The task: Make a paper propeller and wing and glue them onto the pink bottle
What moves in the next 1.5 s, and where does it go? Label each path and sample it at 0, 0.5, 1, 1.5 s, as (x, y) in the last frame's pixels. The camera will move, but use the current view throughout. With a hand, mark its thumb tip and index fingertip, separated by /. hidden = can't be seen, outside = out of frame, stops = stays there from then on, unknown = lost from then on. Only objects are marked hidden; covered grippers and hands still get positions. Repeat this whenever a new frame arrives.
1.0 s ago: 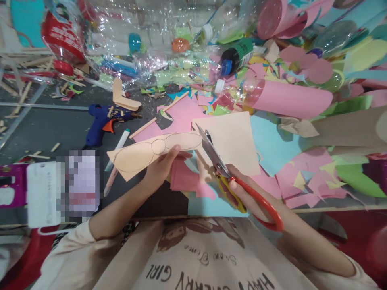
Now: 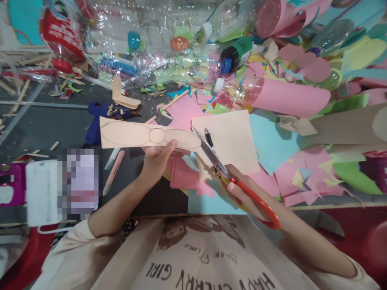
beige paper propeller cutout: (157, 135) (159, 130) (165, 133) (166, 133)
left hand: (178, 140)/(184, 155) (176, 138)/(171, 153) (182, 142)/(159, 162) (182, 143)/(163, 160)
right hand: (223, 183)/(215, 181) (224, 189)/(218, 185) (229, 189)/(223, 191) (227, 187)/(215, 185)

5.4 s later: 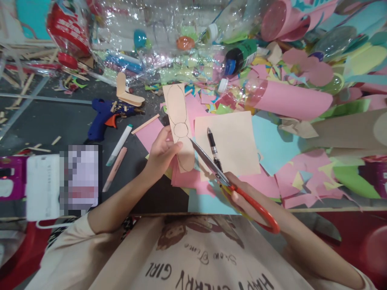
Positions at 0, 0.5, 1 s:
beige paper propeller cutout: (180, 130) (182, 135) (187, 141)
left hand: (185, 142)/(180, 128) (182, 138)/(175, 148) (189, 146)/(183, 154)

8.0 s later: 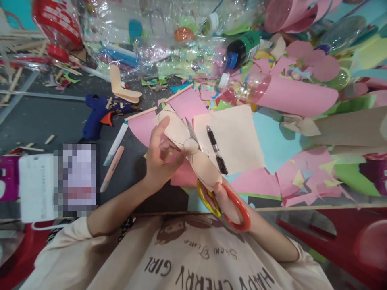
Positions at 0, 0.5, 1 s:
beige paper propeller cutout: (190, 147) (192, 149) (196, 155)
left hand: (189, 158)/(168, 119) (190, 160)/(173, 118) (195, 164)/(184, 124)

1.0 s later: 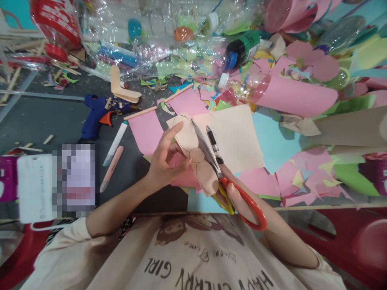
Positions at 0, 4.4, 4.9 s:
beige paper propeller cutout: (196, 155) (175, 160) (175, 159)
scissors with red and yellow handles: (220, 175) (227, 178) (250, 145)
left hand: (194, 164)/(184, 124) (187, 143)/(187, 145) (186, 145)/(185, 132)
right hand: (224, 185)/(207, 181) (231, 195)/(216, 187) (246, 157)/(246, 146)

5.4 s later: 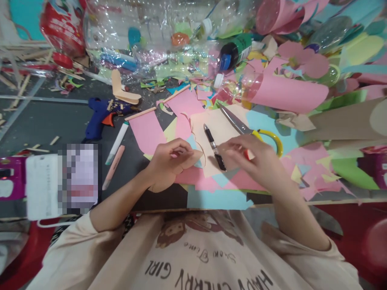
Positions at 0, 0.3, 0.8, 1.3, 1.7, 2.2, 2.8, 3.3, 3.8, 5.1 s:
beige paper propeller cutout: (177, 168) (183, 160) (190, 132) (183, 135) (201, 152) (206, 133) (207, 134) (204, 136) (194, 128) (156, 126)
left hand: (194, 152)/(189, 154) (196, 153)/(190, 155) (175, 130)/(167, 125) (171, 127)/(161, 124) (187, 140)/(178, 133) (182, 135)/(168, 133) (186, 141)/(175, 133) (193, 150)/(193, 135) (193, 150)/(190, 128) (179, 128)/(180, 142)
right hand: (227, 150)/(225, 149) (200, 143)/(202, 149) (223, 128)/(228, 134) (223, 135)/(217, 144) (200, 148)/(203, 150) (214, 129)/(212, 134) (214, 128)/(212, 135) (209, 130)/(208, 136) (203, 140)/(201, 126) (251, 150)/(253, 131)

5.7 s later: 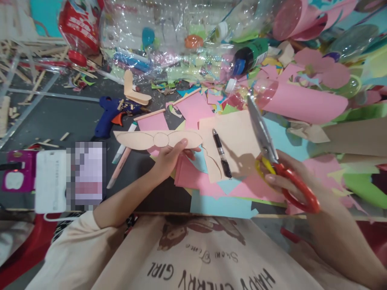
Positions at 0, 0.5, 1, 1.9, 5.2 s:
beige paper propeller cutout: (161, 139) (160, 144) (162, 144) (162, 143) (179, 127)
scissors with red and yellow handles: (274, 161) (240, 181) (229, 177) (230, 178) (224, 181)
left hand: (189, 138)/(195, 153) (187, 139)/(197, 153) (189, 140)/(200, 152) (188, 140)/(195, 157) (190, 141)/(182, 156)
right hand: (260, 173)/(262, 168) (247, 199)/(229, 192) (231, 191)/(209, 176) (234, 189)/(211, 179) (232, 199)/(208, 184)

